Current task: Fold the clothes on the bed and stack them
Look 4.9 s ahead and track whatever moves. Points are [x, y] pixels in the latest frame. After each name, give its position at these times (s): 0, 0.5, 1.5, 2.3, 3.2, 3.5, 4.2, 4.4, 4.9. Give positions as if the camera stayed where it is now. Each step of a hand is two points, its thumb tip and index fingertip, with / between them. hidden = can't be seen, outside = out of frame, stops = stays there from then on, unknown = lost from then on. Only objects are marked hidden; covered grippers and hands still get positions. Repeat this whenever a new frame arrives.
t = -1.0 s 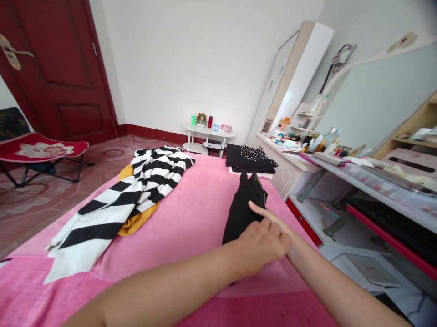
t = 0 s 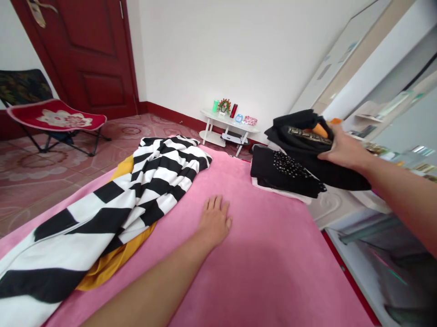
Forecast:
black shirt with gold neckline: [314, 148] [282, 167] [291, 167] stops
black and white striped shirt: [123, 204] [123, 204] [123, 204] [123, 204] [138, 222] [212, 257] [211, 230] [210, 230] [208, 237]
left hand: [231, 217]/[229, 203] [232, 215]/[229, 202] [233, 226]/[229, 208] unknown
right hand: [313, 157]/[325, 133] [281, 172]/[289, 159] [243, 262]/[247, 237] [249, 283]/[254, 256] [254, 284]/[261, 258] outside/[329, 288] [286, 294]/[275, 279] stops

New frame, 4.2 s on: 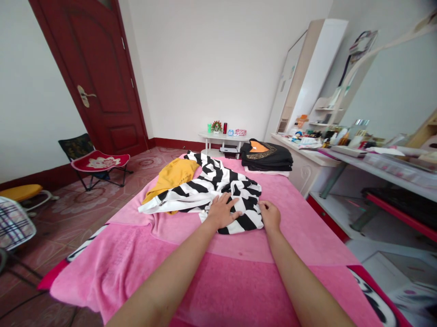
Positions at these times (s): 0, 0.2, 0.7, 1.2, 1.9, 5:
black and white striped shirt: [220, 189] [219, 189] [218, 189] [218, 189] [222, 196] [212, 224]
right hand: [262, 203]/[258, 203] [261, 203]/[258, 203] [262, 203]/[258, 203] [262, 203]/[258, 203] [267, 198]/[264, 197] [243, 213]/[238, 212]

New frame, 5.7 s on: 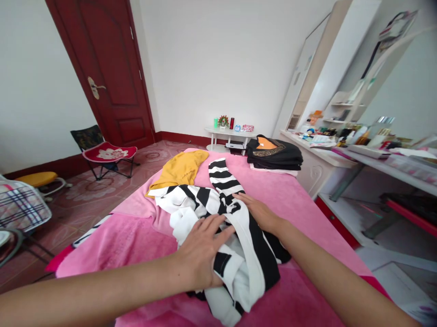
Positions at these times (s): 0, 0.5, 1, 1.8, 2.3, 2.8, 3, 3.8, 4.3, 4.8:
black and white striped shirt: [232, 232] [283, 238] [241, 179] [237, 192] [235, 189] [234, 192] [234, 191] [237, 195] [239, 211] [234, 208]
left hand: [225, 281]/[237, 231] [208, 232]/[220, 227] [189, 120]/[193, 119] [209, 222]/[213, 201] [208, 222]/[211, 201] [207, 214]/[211, 202] [207, 213]/[212, 202] [183, 182]/[187, 188] [173, 202]/[172, 206] [177, 195]/[178, 197]
right hand: [243, 216]/[232, 207] [358, 219]/[358, 214] [321, 154]/[327, 148] [268, 217]/[274, 209] [298, 168]/[303, 163] [257, 220]/[269, 230] [252, 220]/[259, 213] [304, 206]/[308, 201] [306, 248]/[306, 242] [294, 231]/[290, 226]

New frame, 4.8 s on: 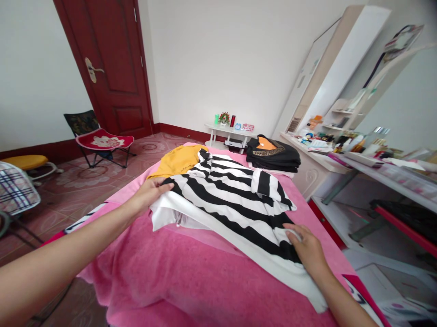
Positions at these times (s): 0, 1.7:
black and white striped shirt: [232, 204] [236, 217]
right hand: [289, 230]/[285, 225] [328, 181]/[329, 177]

